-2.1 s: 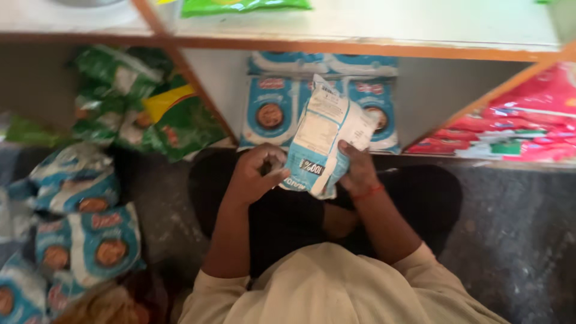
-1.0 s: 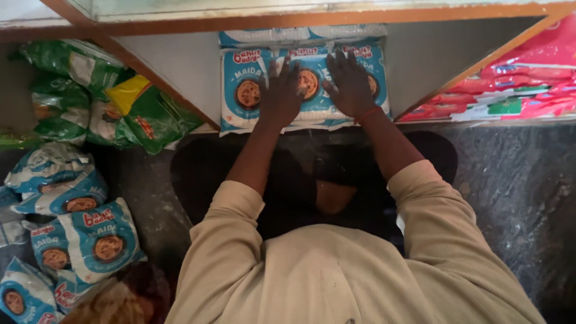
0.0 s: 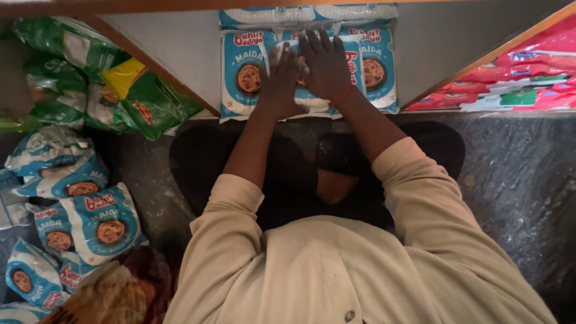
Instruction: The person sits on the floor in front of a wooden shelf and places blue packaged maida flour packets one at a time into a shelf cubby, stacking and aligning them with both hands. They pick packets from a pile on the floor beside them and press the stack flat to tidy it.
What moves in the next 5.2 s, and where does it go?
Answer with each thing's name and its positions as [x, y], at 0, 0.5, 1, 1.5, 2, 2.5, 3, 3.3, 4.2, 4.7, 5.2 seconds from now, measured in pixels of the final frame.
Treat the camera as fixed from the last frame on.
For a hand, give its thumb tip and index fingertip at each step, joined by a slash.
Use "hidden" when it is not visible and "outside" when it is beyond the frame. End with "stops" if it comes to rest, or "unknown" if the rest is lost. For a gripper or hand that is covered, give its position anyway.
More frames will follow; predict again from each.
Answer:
blue and white maida flour packet: [315, 76] [317, 73] [317, 71] [316, 71] [316, 71] [320, 73] [318, 72] [317, 74] [314, 101] hidden hidden
left hand: [306, 110]/[294, 52] [305, 109]/[293, 50] [307, 107]/[283, 46] [303, 101]/[257, 54] [307, 106]/[264, 50] [305, 104]/[264, 52] [307, 106]/[265, 49] [273, 75]/[266, 68] [284, 134]/[283, 106] [283, 119]/[272, 91] [240, 131]/[245, 96]
right hand: [298, 65]/[303, 34] [299, 70]/[303, 35] [304, 52]/[336, 23] [269, 67]/[275, 32] [304, 59]/[326, 27] [279, 76]/[282, 42] [350, 69]/[364, 67] [356, 82]/[365, 82] [333, 108]/[321, 93] outside [380, 34]/[363, 30]

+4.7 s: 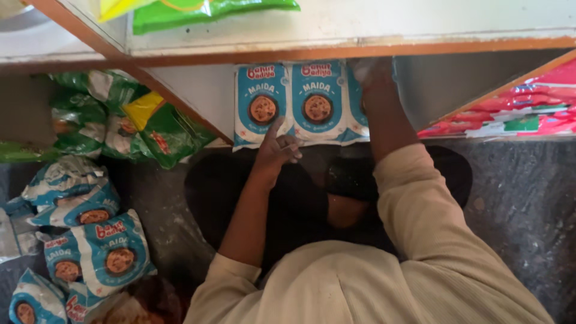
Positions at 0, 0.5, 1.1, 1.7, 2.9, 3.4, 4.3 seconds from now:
blue and white maida flour packet: [114, 252] [114, 252] [108, 247] [125, 239] [344, 120] [330, 128] [325, 159]
left hand: [294, 146]/[282, 119] [254, 160]/[258, 125] [116, 241]/[82, 259] [128, 233]/[111, 244] [322, 132]/[311, 106] [303, 127]/[292, 109] [297, 164]/[324, 122]
right hand: [391, 25]/[367, 15] [383, 66]/[367, 62] [263, 168]/[232, 170] [173, 227]/[162, 222] [346, 132]/[347, 110] [382, 137]/[372, 105] [328, 153]/[349, 113]

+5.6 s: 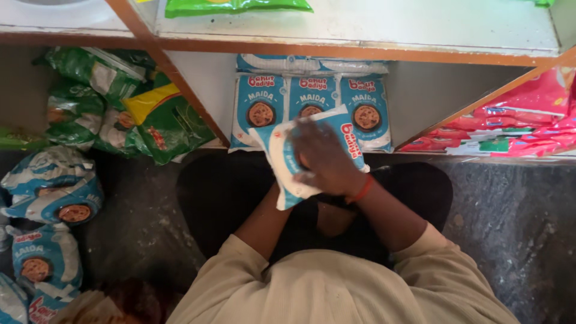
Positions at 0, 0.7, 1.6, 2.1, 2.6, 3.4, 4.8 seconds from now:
blue and white maida flour packet: [311, 155] [315, 155] [339, 142] hidden hidden hidden hidden
blue and white maida flour packet: [49, 171] [49, 171] [49, 171] [49, 171] [49, 171] [52, 172] [319, 137]
left hand: [271, 151]/[291, 116] [293, 141]/[311, 116] [281, 129]/[305, 121] [238, 123]/[274, 103] [266, 128]/[289, 107] [80, 176]/[45, 156] [297, 127]/[280, 106]
right hand: [294, 178]/[293, 132] [320, 159]/[323, 122] [372, 141]/[367, 123] [328, 12]/[330, 3] [269, 41]/[282, 18] [372, 113]/[374, 109] [336, 144]/[346, 115]

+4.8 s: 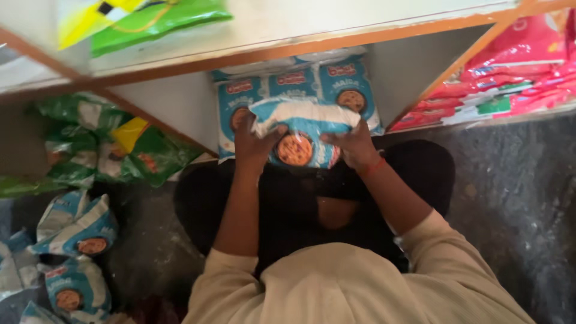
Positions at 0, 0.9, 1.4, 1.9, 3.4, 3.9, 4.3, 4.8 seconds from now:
blue and white maida flour packet: [303, 132] [312, 120] [307, 121] [304, 120] [313, 120] stops
left hand: [280, 127]/[260, 109] [292, 110]/[283, 108] [293, 110]/[279, 109] [274, 103]/[258, 82] [303, 113]/[299, 92] [278, 97]/[277, 88] [274, 102]/[274, 91] [274, 106]/[279, 95]
right hand: [322, 137]/[328, 105] [338, 95]/[336, 58] [327, 91]/[314, 65] [316, 99]/[303, 73] [310, 107]/[315, 78] [274, 123]/[285, 92] [305, 118]/[314, 83] [277, 150]/[276, 119]

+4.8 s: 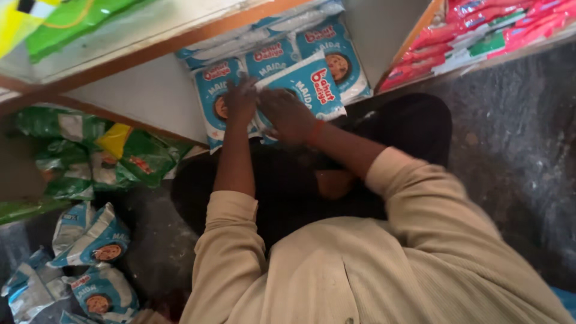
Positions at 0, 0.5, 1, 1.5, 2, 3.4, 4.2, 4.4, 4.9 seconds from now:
blue and white maida flour packet: [97, 243] [97, 243] [97, 243] [97, 243] [97, 243] [97, 243] [106, 248] [102, 250] [99, 218]
left hand: [258, 86]/[261, 73] [255, 106]/[228, 97] [269, 133]/[268, 135] [276, 135]/[272, 126] [281, 132]/[268, 109] [240, 167]/[231, 148] [129, 209]/[112, 215] [124, 217]/[106, 229] [75, 232]/[71, 236]
right hand: [267, 131]/[261, 99] [329, 114]/[337, 97] [336, 105]/[331, 105] [339, 106]/[329, 100] [317, 106]/[304, 90] [239, 17]/[239, 4] [361, 76]/[359, 74] [354, 81]/[349, 79] [295, 137]/[288, 126]

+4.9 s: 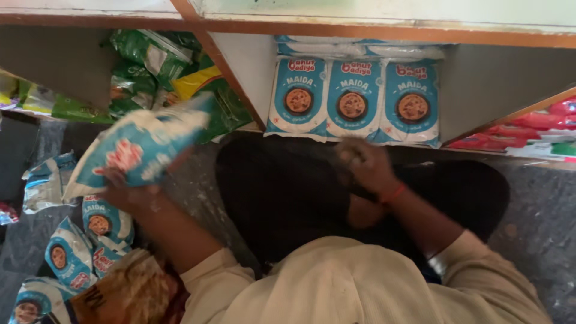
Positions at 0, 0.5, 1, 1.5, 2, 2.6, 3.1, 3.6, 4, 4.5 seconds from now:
blue and white maida flour packet: [140, 148] [369, 134] [364, 102] [354, 106] [356, 104] [355, 101] stops
left hand: [118, 152]/[110, 154] [288, 121]/[319, 99] [347, 95]/[343, 82] [360, 107]/[352, 84] [363, 103]/[357, 75] [326, 82]/[325, 59] [314, 91]/[318, 71] [317, 94]/[314, 74] [315, 92]/[316, 69] [317, 96]/[323, 74]
right hand: [346, 154]/[343, 141] [387, 149]/[393, 123] [381, 103]/[392, 90] [363, 108]/[375, 81] [363, 102]/[373, 75] [329, 104]/[347, 75] [315, 102]/[325, 70] [338, 90]/[364, 59] [312, 101]/[320, 71] [354, 84]/[391, 59]

